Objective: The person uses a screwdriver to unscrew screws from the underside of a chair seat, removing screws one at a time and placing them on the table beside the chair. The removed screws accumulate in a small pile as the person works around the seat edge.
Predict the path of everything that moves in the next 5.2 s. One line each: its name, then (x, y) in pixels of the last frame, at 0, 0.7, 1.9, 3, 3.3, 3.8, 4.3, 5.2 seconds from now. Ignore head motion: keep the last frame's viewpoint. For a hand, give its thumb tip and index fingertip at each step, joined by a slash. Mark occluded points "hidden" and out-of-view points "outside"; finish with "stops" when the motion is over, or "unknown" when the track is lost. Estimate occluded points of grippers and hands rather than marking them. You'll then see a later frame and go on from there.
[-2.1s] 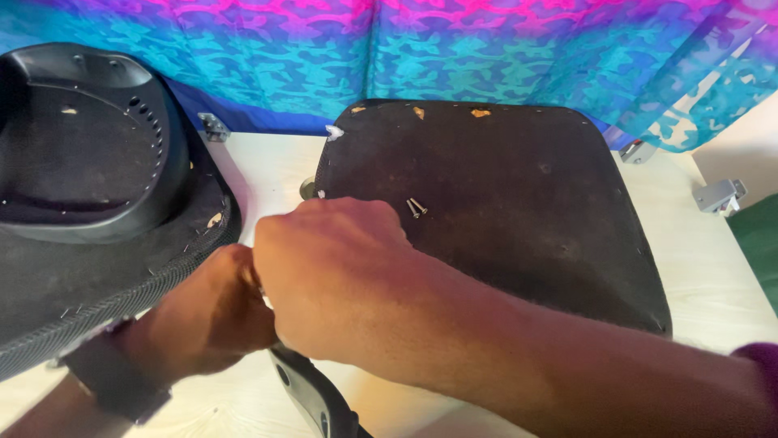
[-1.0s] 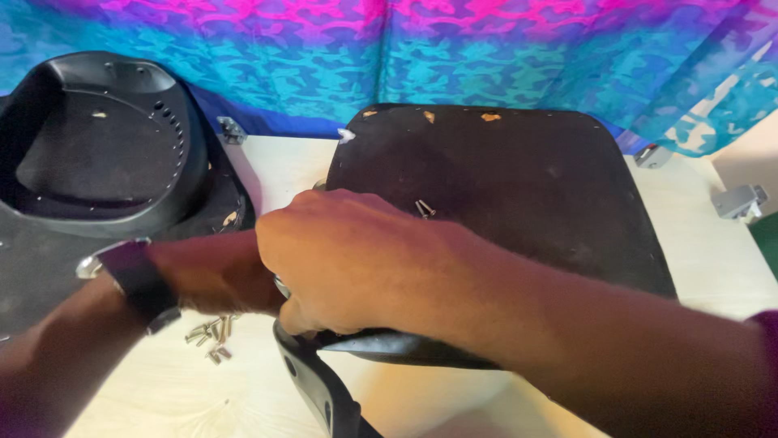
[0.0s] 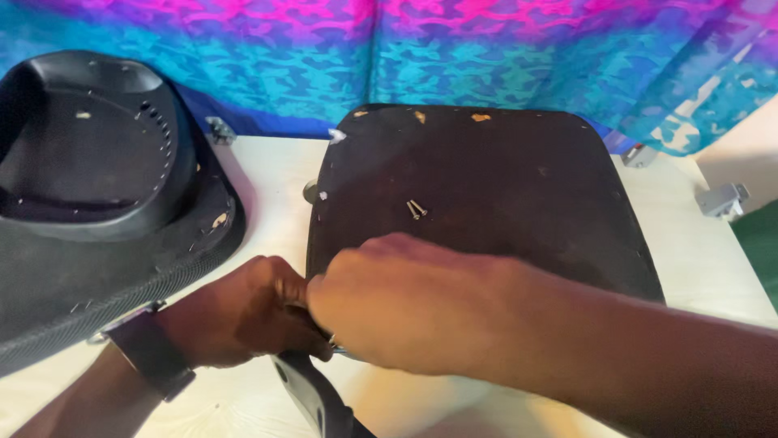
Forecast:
black-handled screwdriver: (340, 290) (350, 274) hidden hidden hidden hidden hidden hidden
black chair armrest bracket: (319, 395) (413, 342) (302, 397) (321, 405) (315, 390) (396, 354) (323, 403) (313, 387)
left hand: (326, 347)/(334, 345) (340, 309)/(372, 274) (300, 351)/(327, 333) (285, 331)/(307, 292) (324, 326)/(331, 297) (304, 319)/(319, 287) (294, 333)/(315, 321) (295, 320)/(329, 268)
right hand: (356, 337)/(358, 330) (372, 281)/(386, 269) (329, 351)/(342, 345) (301, 331)/(304, 314) (328, 304)/(336, 288) (335, 321)/(342, 300) (278, 309)/(298, 288) (307, 327)/(310, 302)

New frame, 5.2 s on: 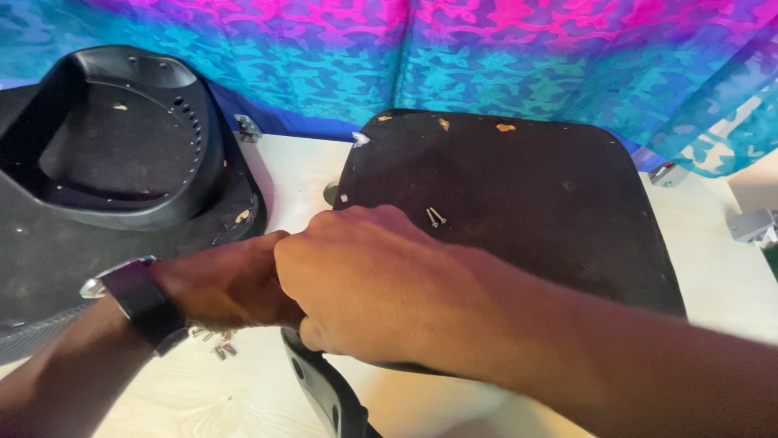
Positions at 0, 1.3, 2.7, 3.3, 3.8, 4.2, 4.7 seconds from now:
black-handled screwdriver: hidden (429, 243) (440, 240) (428, 240) (405, 275) (401, 272) (399, 262)
black chair armrest bracket: (331, 389) (422, 354) stops
left hand: (314, 320)/(349, 271) (335, 342)/(333, 322) (338, 339)/(350, 325) (337, 338)/(335, 320) (343, 322)/(330, 306) (340, 327)/(326, 307) (341, 328)/(332, 311)
right hand: (327, 329)/(330, 304) (419, 258)/(465, 270) (433, 259)/(470, 263) (424, 260)/(465, 264) (396, 297)/(438, 282) (391, 297)/(397, 266) (396, 284)/(409, 271)

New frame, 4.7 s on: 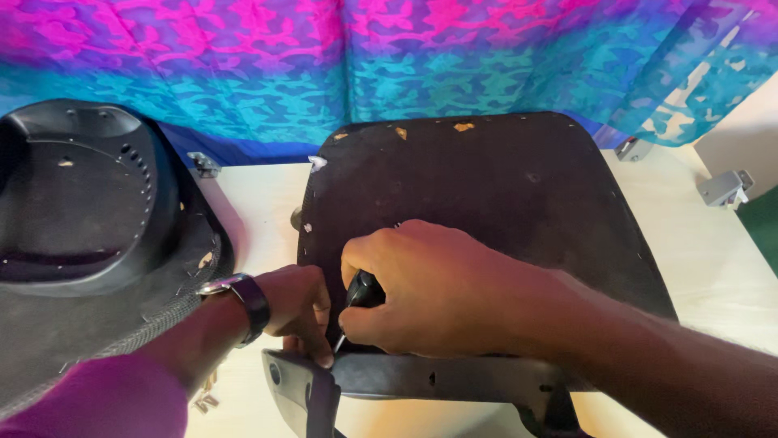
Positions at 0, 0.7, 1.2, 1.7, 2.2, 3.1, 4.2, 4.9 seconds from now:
black-handled screwdriver: (356, 302) (355, 292) (351, 298) (349, 301) (305, 323) (353, 281) (355, 286) hidden
black chair armrest bracket: (411, 377) (412, 381) (412, 385) (411, 386) (301, 406) (413, 385) (414, 387) (276, 411)
left hand: (322, 364)/(311, 346) (320, 363)/(314, 345) (319, 361)/(314, 346) (319, 361)/(326, 343) (319, 360)/(318, 343) (323, 360)/(312, 342) (321, 360)/(317, 338) (320, 331)/(330, 321)
right hand: (352, 329)/(371, 307) (355, 316)/(372, 303) (324, 332)/(359, 308) (348, 326)/(359, 307) (297, 353)/(302, 317) (338, 290)/(365, 286) (350, 306)/(381, 303) (298, 350)/(287, 316)

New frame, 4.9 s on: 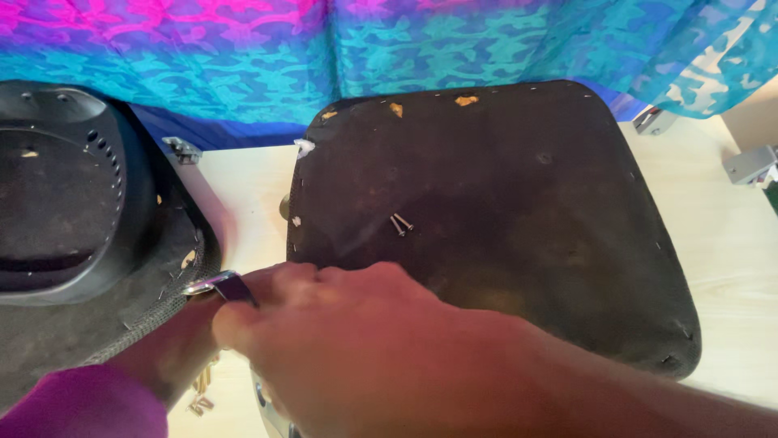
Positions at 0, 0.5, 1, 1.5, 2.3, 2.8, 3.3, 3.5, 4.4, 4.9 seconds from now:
black-handled screwdriver: hidden hidden (347, 332) (453, 217) (444, 237) (446, 240) (445, 239) (447, 240) (459, 256) (457, 253)
black chair armrest bracket: (272, 416) (491, 379) (414, 394) (419, 397) (424, 407) (427, 415) stops
small metal screw: hidden hidden (325, 386) (325, 386) (325, 386) (331, 403) stops
left hand: (315, 331)/(326, 319) (325, 332)/(330, 317) (319, 369)/(312, 337) (321, 400)/(318, 366) (319, 398)/(333, 365) (339, 407)/(328, 391) (326, 412)/(309, 375) (324, 410)/(307, 370) (398, 299)/(382, 290) (406, 233)/(413, 218)
right hand: (280, 391)/(268, 347) (276, 378)/(318, 338) (328, 334)/(371, 324) (472, 241)/(469, 201) (468, 275)/(473, 243) (467, 276)/(472, 243) (469, 278)/(476, 242) (469, 279)/(476, 243) (464, 302)/(494, 273) (461, 284)/(479, 255)

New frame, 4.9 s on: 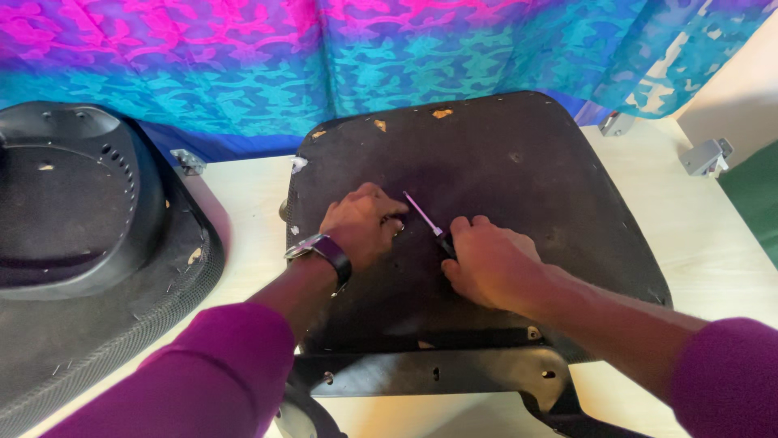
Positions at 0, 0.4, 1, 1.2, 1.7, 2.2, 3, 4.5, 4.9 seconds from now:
black-handled screwdriver: (442, 240) (467, 237) (505, 248) (501, 251) (491, 259) (482, 267) (512, 289) (499, 324) (497, 330)
small metal screw: (399, 224) (412, 255) (436, 314) (446, 339) (438, 377) (438, 373) (439, 368) (441, 371) (441, 377)
left hand: (395, 224)/(402, 211) (402, 225)/(403, 222) (432, 273)/(430, 282) (439, 338)/(441, 334) (429, 372)/(433, 373) (438, 378)/(439, 378) (441, 366)/(438, 367) (437, 372)/(443, 365) (439, 378)/(446, 371)
right hand: (448, 267)/(463, 241) (471, 260)/(489, 248) (505, 265)/(523, 260) (506, 269)/(525, 266) (497, 276)/(513, 270) (488, 285)/(509, 280) (531, 311)/(537, 286) (508, 347)/(522, 326) (507, 352)/(522, 337)

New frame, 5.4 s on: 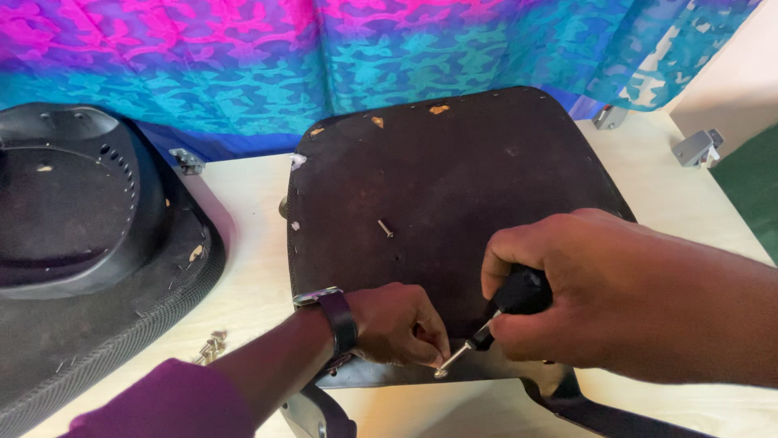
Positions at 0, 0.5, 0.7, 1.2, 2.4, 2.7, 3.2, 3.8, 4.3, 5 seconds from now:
black-handled screwdriver: (496, 318) (500, 317) (503, 314) (501, 306) (490, 306) (489, 307) (493, 304) (490, 308) (475, 291) (469, 290)
small metal screw: (440, 372) (443, 373) (442, 369) (439, 359) (440, 359) (440, 359) (444, 357) (443, 357) hidden hidden
left hand: (441, 361)/(449, 362) (432, 404)/(436, 369) (439, 391)/(436, 370) (439, 359)/(437, 354) (432, 364)/(443, 354) (432, 362)/(444, 356) (439, 366)/(448, 356) (435, 365)/(448, 354) (440, 372)/(436, 360) (438, 366)/(447, 349)
right hand: (507, 338)/(519, 320) (511, 336)/(524, 316) (519, 331)/(535, 312) (514, 324)/(530, 305) (495, 326)/(515, 303) (494, 325)/(515, 308) (495, 324)/(516, 300) (493, 328)/(510, 304) (455, 300)/(501, 267) (491, 300)/(496, 286)

